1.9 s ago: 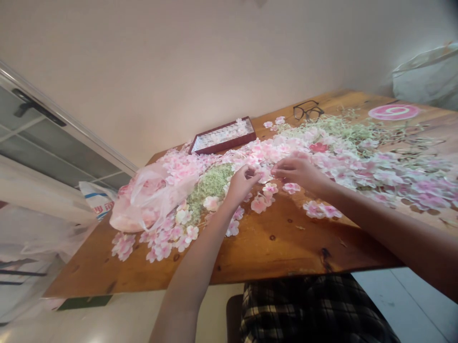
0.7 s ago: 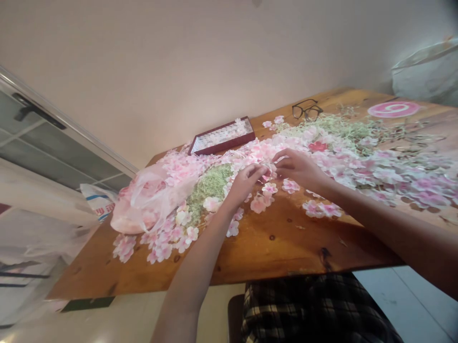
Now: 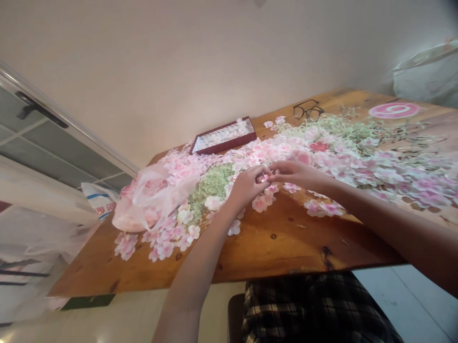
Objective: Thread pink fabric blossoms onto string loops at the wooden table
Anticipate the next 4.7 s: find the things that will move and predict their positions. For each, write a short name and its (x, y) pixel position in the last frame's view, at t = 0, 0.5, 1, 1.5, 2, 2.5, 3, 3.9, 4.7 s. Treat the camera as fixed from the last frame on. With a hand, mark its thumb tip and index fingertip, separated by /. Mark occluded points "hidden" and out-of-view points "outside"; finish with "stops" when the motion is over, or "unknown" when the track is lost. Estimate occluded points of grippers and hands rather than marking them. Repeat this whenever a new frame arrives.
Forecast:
pink fabric blossom: (266, 174) (277, 176) (275, 174) (271, 171) (272, 175) (270, 168) (271, 167) (262, 164) hidden
pink fabric blossom: (261, 203) (261, 203) (258, 187) (260, 172) (261, 171) (266, 169) (269, 170) (260, 167) hidden
left hand: (271, 180)/(271, 179) (269, 186)/(270, 188) (265, 183)/(268, 183) (259, 168)/(264, 167) (258, 165)/(260, 167) (266, 168)/(267, 170) (271, 172)/(266, 175) (259, 166)/(262, 164) unknown
right hand: (270, 179)/(268, 179) (275, 171)/(284, 177) (276, 170)/(284, 175) (273, 173)/(281, 179) (279, 167)/(283, 171) (275, 167)/(281, 174) (274, 169)/(281, 176) (278, 161)/(280, 169) (286, 151)/(280, 163)

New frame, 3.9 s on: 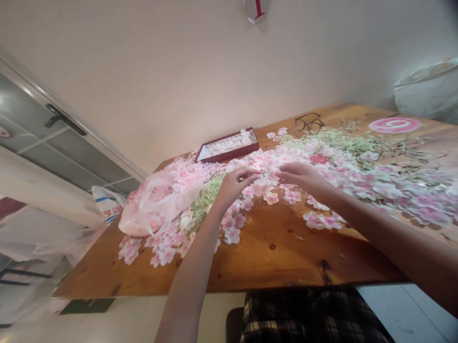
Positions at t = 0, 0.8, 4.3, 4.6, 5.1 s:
right hand: (278, 173)/(280, 180) (285, 163)/(281, 174) (445, 90)/(427, 100) (301, 200)/(292, 199) (270, 191)/(273, 189)

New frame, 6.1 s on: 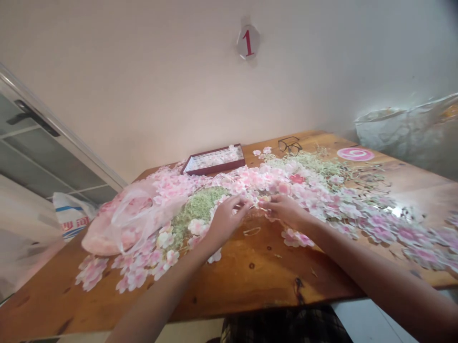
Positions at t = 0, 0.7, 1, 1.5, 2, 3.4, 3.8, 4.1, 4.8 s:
pink fabric blossom: (258, 202) (259, 204) (261, 212) (251, 210) (253, 209) (264, 211) (259, 207) (256, 206) (254, 209)
left hand: (254, 208)/(254, 208) (240, 200)/(239, 203) (245, 203)/(244, 202) (252, 209)/(248, 215) (254, 208)/(257, 213) (247, 204)/(248, 204) (256, 210)/(257, 211) (254, 208)/(253, 202) (251, 207)/(250, 208)
right hand: (258, 206)/(267, 209) (261, 202)/(264, 210) (264, 206)/(262, 207) (254, 210)/(255, 211) (257, 209)/(258, 211) (267, 208)/(267, 211) (263, 205)/(264, 206) (261, 202)/(262, 207) (258, 206)/(259, 212)

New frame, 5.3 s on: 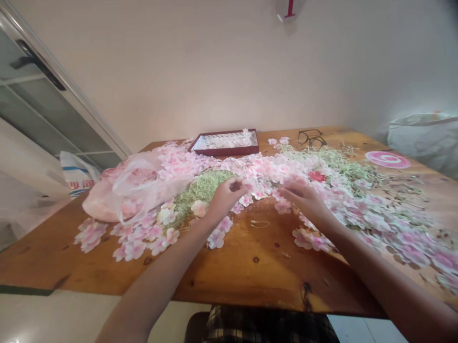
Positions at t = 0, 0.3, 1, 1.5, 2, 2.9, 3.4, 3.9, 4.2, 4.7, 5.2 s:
pink fabric blossom: (245, 186) (227, 176) (221, 171) (222, 172) (223, 172) (234, 180) (246, 184) (250, 185) (253, 188) (255, 190) (253, 187)
left hand: (249, 188)/(246, 189) (229, 176)/(226, 176) (220, 170)/(218, 170) (222, 171)/(220, 171) (222, 171)/(221, 171) (236, 178)/(235, 180) (245, 183)/(244, 184) (249, 184)/(249, 183) (249, 186)/(250, 185) (252, 191)/(254, 191) (249, 187)/(250, 187)
right hand: (280, 191)/(279, 195) (285, 190)/(283, 190) (236, 194)/(234, 195) (231, 196)/(231, 197) (234, 184)/(233, 186) (249, 181)/(248, 180) (251, 184)/(252, 184) (255, 183)/(254, 187) (255, 186)/(251, 192) (249, 191)/(245, 185) (253, 188)/(257, 193)

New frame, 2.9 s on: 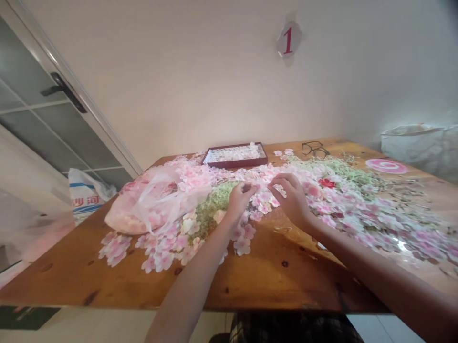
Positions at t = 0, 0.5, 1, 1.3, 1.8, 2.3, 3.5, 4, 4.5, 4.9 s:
pale green string loop: (283, 231) (283, 231) (283, 231) (283, 231) (283, 231) (283, 231) (280, 231) (272, 222) (276, 206) (275, 204)
pink fabric blossom: (255, 188) (268, 191) (272, 191) (275, 195) (278, 196) (276, 193) (289, 203) stops
left hand: (258, 186)/(255, 188) (269, 190)/(265, 192) (272, 191)/(270, 190) (273, 192)/(271, 192) (276, 196)/(276, 197) (273, 193)/(271, 194) (282, 225)/(288, 229) (274, 220)/(282, 223) (279, 202)/(280, 206) (284, 200)/(282, 205)
right hand: (272, 188)/(270, 187) (273, 190)/(274, 190) (277, 190)/(274, 194) (276, 193)/(273, 198) (273, 197)/(267, 192) (276, 194)/(279, 198) (289, 199)/(294, 208) (290, 198)/(296, 207) (288, 200)/(290, 206) (290, 199)/(292, 207)

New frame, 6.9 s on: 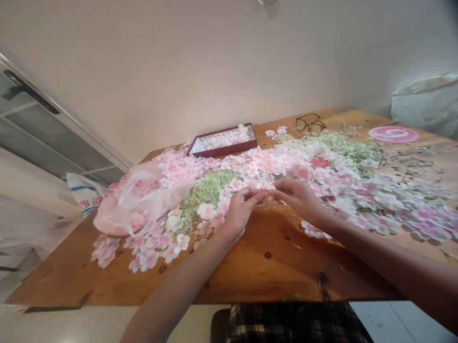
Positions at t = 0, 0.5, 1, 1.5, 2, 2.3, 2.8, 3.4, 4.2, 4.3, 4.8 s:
pale green string loop: (266, 198) (264, 214) (263, 230) stops
pink fabric blossom: (270, 195) (273, 211) (276, 227) stops
pink fabric blossom: hidden hidden (250, 187) (252, 188) (259, 189) (261, 193) (263, 193) (265, 196) (258, 191) (262, 193) (258, 191)
left hand: (267, 194)/(266, 196) (255, 185)/(256, 186) (253, 193)/(250, 200) (253, 199)/(248, 197) (257, 191)/(252, 192) (262, 195)/(255, 187) (263, 192)/(260, 195) (264, 193)/(257, 198) (255, 185)/(253, 188) (262, 189)/(259, 192) (256, 185)/(255, 186)
right hand: (270, 190)/(275, 197) (289, 165)/(286, 170) (283, 176)/(282, 179) (281, 182)/(279, 182) (268, 193)/(267, 196) (268, 192)/(267, 198) (270, 192)/(267, 199) (268, 191)/(275, 200) (271, 188)/(268, 191) (269, 191)/(267, 195) (275, 191)/(279, 198)

